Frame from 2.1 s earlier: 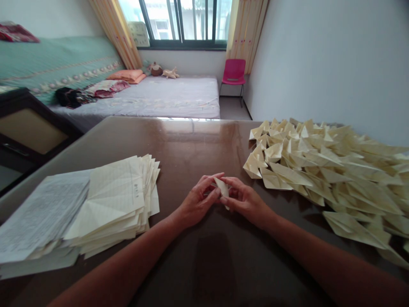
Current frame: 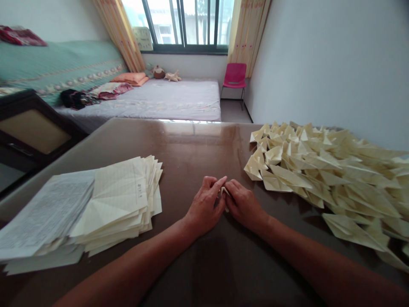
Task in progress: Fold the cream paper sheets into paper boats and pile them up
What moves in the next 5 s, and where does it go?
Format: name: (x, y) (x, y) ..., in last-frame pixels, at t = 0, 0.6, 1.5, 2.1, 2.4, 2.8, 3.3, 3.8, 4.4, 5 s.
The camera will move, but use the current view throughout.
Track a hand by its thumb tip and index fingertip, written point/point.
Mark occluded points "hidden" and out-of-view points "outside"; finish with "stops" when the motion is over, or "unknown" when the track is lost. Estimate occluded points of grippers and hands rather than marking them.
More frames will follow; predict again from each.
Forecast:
cream paper boat: (224, 195) (219, 196) (219, 197) (220, 196) (221, 196) (219, 197) (220, 204) (226, 199) (224, 198) (225, 194)
left hand: (224, 197)/(228, 178) (213, 195)/(215, 193) (218, 198)/(217, 194) (217, 199)/(220, 193) (216, 201)/(221, 188) (219, 201)/(221, 181) (220, 210)/(222, 184) (223, 197)/(225, 190) (221, 191)/(223, 190) (218, 187)/(216, 187)
right hand: (227, 195)/(220, 191) (228, 196)/(223, 193) (223, 204)/(219, 198) (228, 215)/(217, 203) (226, 219)/(219, 208) (227, 200)/(222, 193) (226, 208)/(221, 191) (228, 196)/(229, 199) (229, 192)/(229, 198) (233, 186)/(230, 191)

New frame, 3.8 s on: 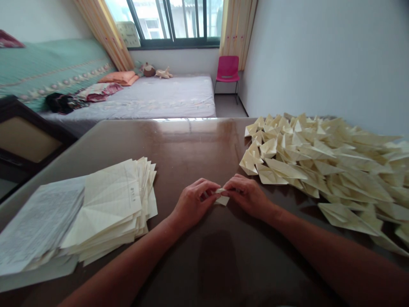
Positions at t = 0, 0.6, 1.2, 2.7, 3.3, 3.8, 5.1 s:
cream paper boat: (222, 197) (219, 197) (221, 192) (218, 181) (221, 185) (218, 185) (216, 182)
left hand: (219, 195)/(221, 188) (216, 189)/(218, 188) (213, 185)/(212, 186) (212, 185)/(205, 188) (216, 189)/(209, 190) (216, 190)/(212, 186) (206, 188)/(209, 169)
right hand: (224, 194)/(225, 196) (224, 190)/(224, 196) (228, 184)/(226, 189) (233, 177)/(234, 176) (225, 191)/(228, 190) (223, 191)/(225, 188) (229, 184)/(224, 184)

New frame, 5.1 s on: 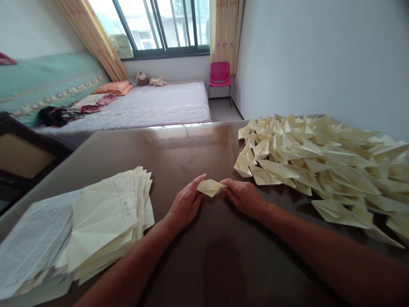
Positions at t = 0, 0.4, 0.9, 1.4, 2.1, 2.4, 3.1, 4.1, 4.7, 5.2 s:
cream paper boat: (210, 188) (221, 156) (331, 115) hidden hidden hidden hidden hidden hidden hidden
cream lined paper sheet: (104, 215) (104, 215) (104, 215) (104, 215) (104, 215) (102, 221) (158, 217) (203, 215) stops
left hand: (201, 195)/(203, 175) (198, 184)/(193, 166) (201, 186)/(201, 181) (202, 196)/(208, 194) (89, 278)/(104, 232) (87, 284)/(101, 236) (147, 269)/(159, 244) (189, 233)/(197, 225) (191, 230)/(195, 219) (208, 262)/(215, 234)
right hand: (223, 189)/(219, 189) (236, 166)/(230, 165) (348, 123)/(340, 124) (239, 177)/(234, 170) (218, 197)/(212, 194) (219, 196)/(212, 194) (216, 208)/(207, 184) (218, 213)/(212, 206) stops

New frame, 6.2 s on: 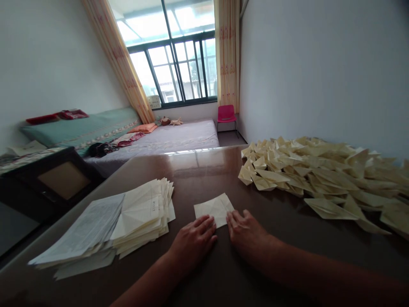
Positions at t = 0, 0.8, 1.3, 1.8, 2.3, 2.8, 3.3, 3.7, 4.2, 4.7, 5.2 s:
cream lined paper sheet: (215, 211) (214, 210) (215, 210) (217, 218) (215, 222) (213, 214) stops
left hand: (215, 237)/(218, 227) (208, 231)/(214, 223) (197, 223)/(205, 219) (197, 221)/(204, 217) (195, 224)/(208, 222) (195, 234)/(209, 231) (196, 234)/(205, 229) (211, 240)/(213, 218) (216, 248)/(216, 221) stops
right hand: (235, 231)/(230, 228) (232, 221)/(231, 224) (228, 220)/(229, 223) (225, 226)/(216, 221) (226, 232)/(224, 232) (223, 215)/(223, 220) (221, 208)/(228, 211) (220, 209)/(230, 211) (221, 207)/(230, 210) (221, 206)/(222, 199) (219, 252)/(214, 220)

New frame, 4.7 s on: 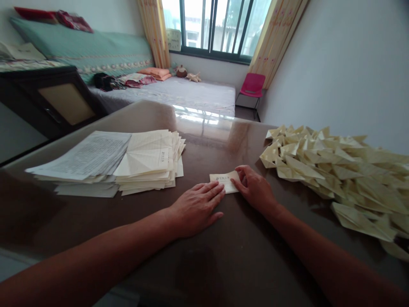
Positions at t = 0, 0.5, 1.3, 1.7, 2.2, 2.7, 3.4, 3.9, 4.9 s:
cream lined paper sheet: (225, 182) (225, 184) (225, 184) (227, 183) (232, 181) (230, 184) (230, 191) (225, 189) (223, 188)
left hand: (223, 216)/(227, 193) (222, 216)/(227, 193) (218, 206)/(219, 196) (217, 202)/(215, 200) (215, 193)/(216, 175) (219, 187)/(222, 176) (220, 202)/(221, 200) (212, 208)/(218, 206) (214, 208)/(224, 201)
right hand: (235, 179)/(236, 173) (224, 221)/(224, 190) (230, 216)/(233, 190) (237, 191)/(238, 172) (244, 179)/(239, 183) (249, 175)/(244, 160) (235, 196)/(233, 178) (238, 210)/(236, 211) (234, 196)/(242, 203)

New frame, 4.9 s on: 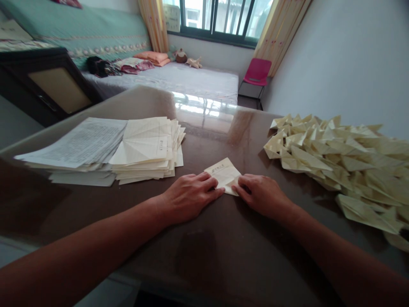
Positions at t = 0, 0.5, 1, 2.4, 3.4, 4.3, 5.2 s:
cream lined paper sheet: (224, 177) (224, 177) (230, 178) (228, 185) (227, 183) (230, 181) (231, 181)
left hand: (215, 198)/(225, 191) (217, 200)/(224, 195) (215, 198)/(225, 193) (225, 208)/(226, 207) (221, 185)/(212, 186) (221, 209)/(234, 190) (223, 196)/(228, 189)
right hand: (235, 186)/(243, 193) (235, 187)/(241, 186) (252, 209)/(246, 208) (237, 198)/(232, 196) (238, 196)/(230, 193) (240, 212)/(234, 202) (234, 201)/(231, 199)

